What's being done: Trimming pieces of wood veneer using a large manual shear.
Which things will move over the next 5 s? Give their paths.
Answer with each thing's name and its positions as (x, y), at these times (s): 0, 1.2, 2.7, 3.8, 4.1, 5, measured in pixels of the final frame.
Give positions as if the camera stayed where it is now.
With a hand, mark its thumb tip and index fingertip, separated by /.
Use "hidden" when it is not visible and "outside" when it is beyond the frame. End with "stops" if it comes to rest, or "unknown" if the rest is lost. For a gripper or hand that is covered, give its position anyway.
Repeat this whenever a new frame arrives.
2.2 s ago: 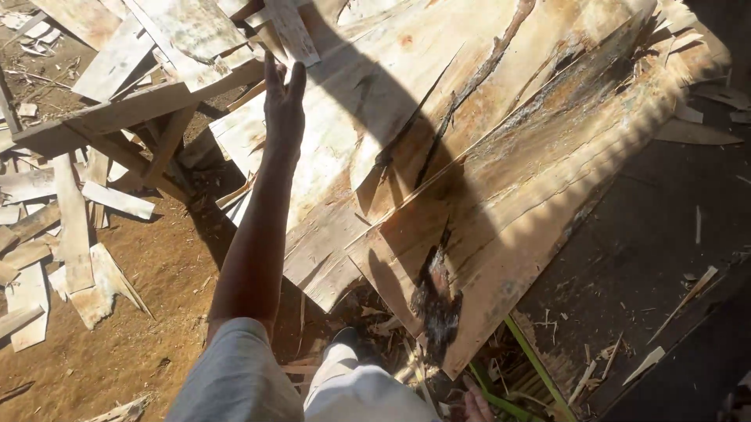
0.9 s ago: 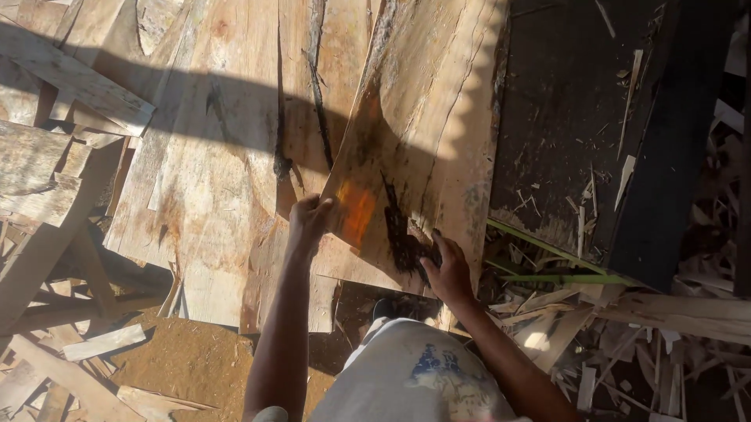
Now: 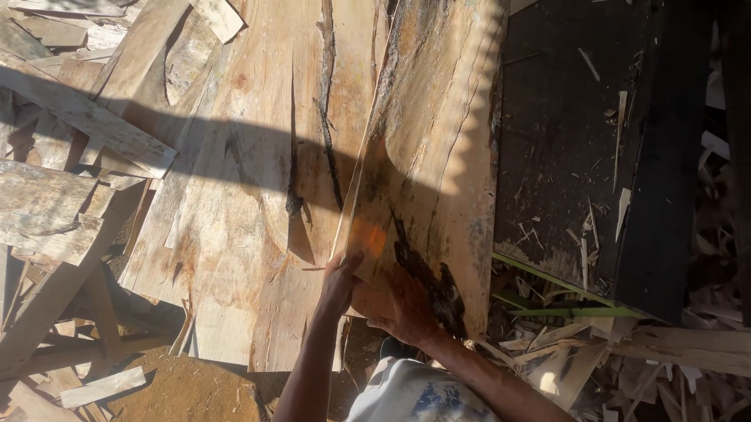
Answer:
wide veneer piece with jagged end: (434, 152) (442, 153) (624, 191) (627, 234) (642, 234) (662, 219)
left hand: (357, 253)/(362, 246) (383, 265)/(395, 256) (378, 258)/(362, 243) (538, 317)/(532, 313) (529, 301)/(536, 303) (507, 283)/(497, 274)
right hand: (370, 324)/(385, 271) (384, 285)/(393, 252) (617, 312)/(618, 303) (587, 347)/(573, 342) (636, 352)/(622, 340) (623, 349)/(619, 344)

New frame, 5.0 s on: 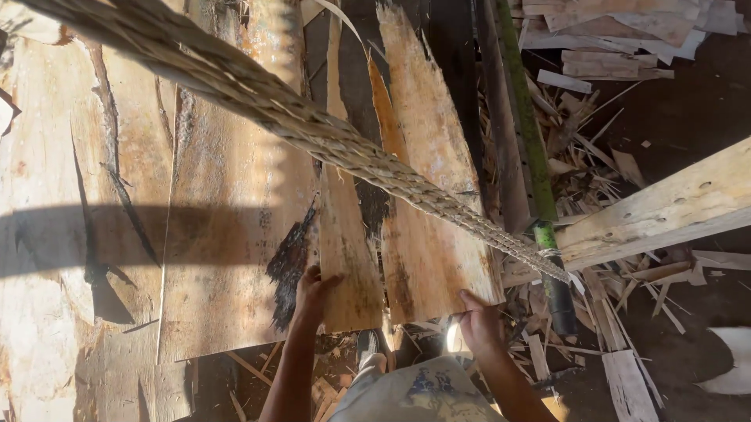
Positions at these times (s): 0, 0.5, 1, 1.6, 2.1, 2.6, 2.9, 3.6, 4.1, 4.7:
wide veneer piece with jagged end: (432, 170) (391, 163) (395, 155) (406, 155) (476, 183) (473, 188) (480, 166) (481, 103) (486, 110) (450, 122)
tapered pale veneer strip: (343, 240) (322, 232) (361, 218) stops
long narrow orange veneer strip: hidden (332, 113) (345, 124) (361, 146) (373, 167) (387, 183) stops
green shear blade lever with handle: (530, 147) (530, 147) (530, 147) (530, 147) (530, 147) (530, 147) (548, 147) (547, 130) (541, 140) (536, 129)
braided rope: (329, 141) (329, 141) (329, 141) (329, 141) (329, 141) (329, 141) (329, 141) (468, 283) (526, 301) (449, 284)
left hand: (341, 273)/(335, 268) (340, 269)/(319, 246) (386, 232)/(377, 211) (383, 210)/(380, 189) (407, 236)/(398, 222) (451, 310)/(449, 296) (471, 256)/(465, 255) (473, 195)/(466, 193) (480, 190)/(471, 188) (466, 223)/(436, 199)
right hand: (464, 290)/(462, 286) (469, 293)/(472, 292) (441, 296)/(456, 278) (435, 268)/(449, 277) (484, 274)/(479, 278) (562, 279)/(535, 270) (598, 262)/(569, 262) (563, 292)/(575, 259) (549, 292)/(565, 262) (542, 292)/(546, 280)

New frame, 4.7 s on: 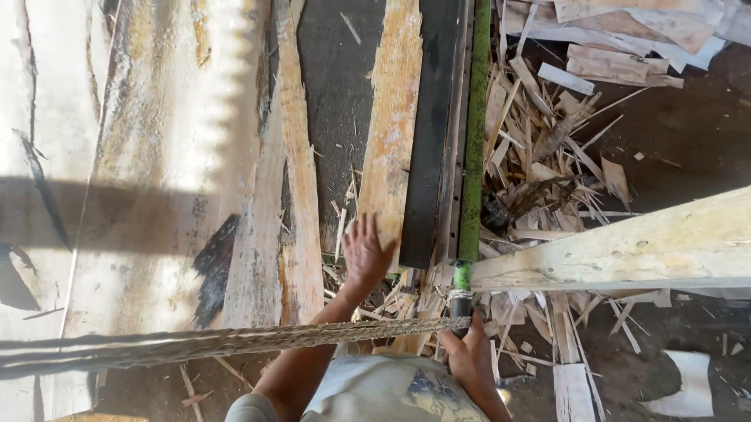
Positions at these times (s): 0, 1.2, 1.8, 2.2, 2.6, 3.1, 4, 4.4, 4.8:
wide veneer piece with jagged end: (391, 129) (417, 150) (422, 134) (421, 133) (417, 139) (393, 136) (301, 157) stops
green shear blade lever with handle: (473, 152) (479, 150) (474, 147) (480, 148) (459, 155) (454, 156) (451, 150) (446, 153) (451, 156)
braided rope: (270, 340) (303, 353) (336, 370) (432, 382) (350, 385) (374, 385) (406, 373) (417, 367) (445, 365)
left hand: (395, 239)/(368, 209) (392, 267)/(383, 235) (406, 243)/(397, 212) (406, 239)/(395, 209) (397, 241)/(386, 212) (362, 233)/(352, 207) (277, 208)/(296, 209) (279, 189)/(300, 198) (277, 180)/(293, 181)
right hand: (444, 329)/(455, 315) (456, 336)/(471, 315) (465, 332)/(479, 306) (468, 326)/(480, 311) (438, 325)/(451, 315) (439, 337)/(453, 320) (429, 336)/(450, 319) (425, 335)/(449, 317) (433, 340)/(456, 323)

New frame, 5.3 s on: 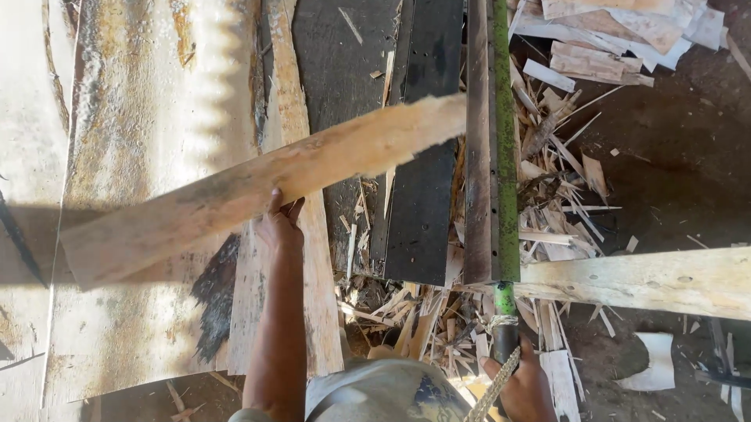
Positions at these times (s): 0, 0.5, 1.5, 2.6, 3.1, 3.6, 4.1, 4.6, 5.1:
wide veneer piece with jagged end: (270, 182) (310, 163) (262, 186) (337, 176) (324, 227) outside outside hidden hidden
tapered pale veneer strip: (250, 264) (250, 264) (250, 264) (250, 264) (250, 264) (250, 264) (250, 264) (267, 255) (327, 249)
long narrow orange veneer strip: (309, 223) (309, 223) (309, 223) (309, 223) (309, 223) (309, 223) (297, 214) (338, 221) (407, 230)
green shear blade lever with handle: (505, 164) (508, 164) (505, 165) (536, 184) stops
braided rope: (493, 389) (474, 398) (447, 408) outside stops
left hand: (277, 190)/(276, 189) (310, 172)/(297, 172) (271, 190)/(271, 185) (315, 277)/(280, 263) (311, 311)/(299, 293) outside/(27, 403) outside (298, 393)/(308, 382) (325, 345)/(294, 323)
right hand: (485, 360)/(506, 336) (489, 348)/(508, 326) (492, 355)/(502, 328) (592, 406)/(593, 354) unknown

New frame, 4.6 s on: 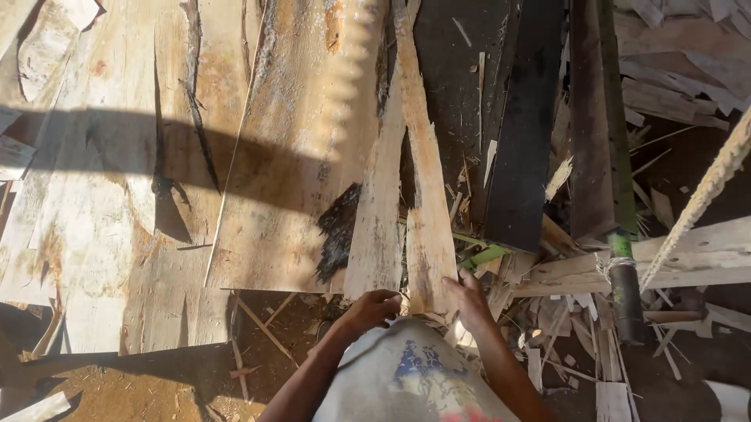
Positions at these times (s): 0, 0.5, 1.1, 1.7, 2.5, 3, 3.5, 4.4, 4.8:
tapered pale veneer strip: (378, 199) (412, 206) (407, 210) (388, 207) (467, 165) (485, 198) (427, 218) (450, 158) (428, 167)
long narrow orange veneer strip: (429, 188) (492, 201) (490, 210) (508, 215) (516, 176) (523, 139) stops
green shear blade lever with handle: (614, 135) (614, 135) (614, 135) (614, 135) (614, 135) (623, 155) (618, 148) (604, 139) (575, 152)
braided rope: (698, 199) (698, 199) (698, 199) (698, 199) (698, 199) (698, 199) (662, 184) (697, 195) (584, 261)
left hand: (399, 300)/(400, 303) (415, 278)/(392, 256) (417, 283)/(414, 275) (395, 271)/(392, 263) (472, 246)/(470, 236) (464, 263)/(459, 256) (394, 250)/(393, 233) (431, 140)/(436, 133) (408, 158)/(413, 147)
right hand: (444, 278)/(448, 263) (492, 295)/(490, 282) (491, 296)/(493, 282) (512, 302)/(515, 291) (522, 284)/(514, 276) (599, 302)/(603, 282) (601, 295)/(615, 269) (594, 293)/(608, 286) (554, 306)/(560, 293)

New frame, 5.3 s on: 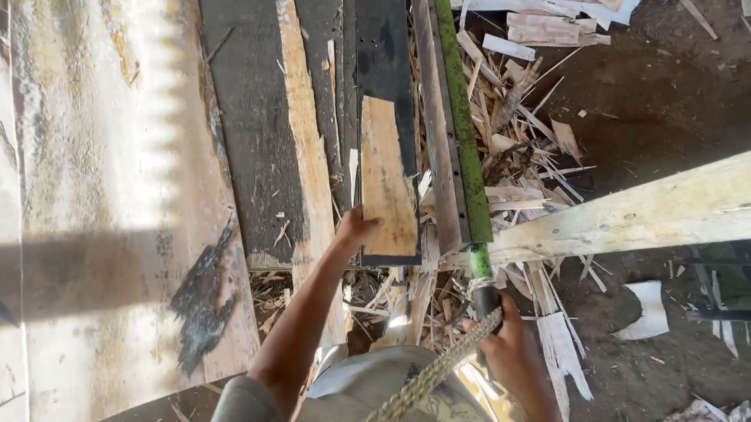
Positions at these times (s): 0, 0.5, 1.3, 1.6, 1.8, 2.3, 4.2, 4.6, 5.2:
tapered pale veneer strip: (387, 178) (404, 167) (357, 158) (353, 175) (345, 173) (378, 168) outside hidden hidden
long narrow orange veneer strip: (311, 170) (311, 170) (311, 170) (311, 170) (311, 170) (311, 170) (311, 170) (311, 170) (304, 211)
green shear blade lever with handle: (464, 135) (461, 157) (461, 161) (461, 158) (454, 155) (461, 158) (340, 230) (400, 191) (460, 152)
braided rope: (440, 367) (390, 406) (359, 403) (306, 414) (293, 419) (350, 411) (388, 243) (316, 224) (253, 209)
left hand: (381, 223)/(377, 214) (402, 209)/(385, 205) (370, 206)/(356, 200) (364, 219)/(327, 194) (374, 225)/(342, 211) (365, 212)/(360, 201) outside (216, 318)/(212, 306) (330, 315)/(328, 305)
right hand: (461, 321)/(482, 304) (469, 334)/(483, 296) (453, 309)/(472, 296) (463, 322)/(476, 297) stops

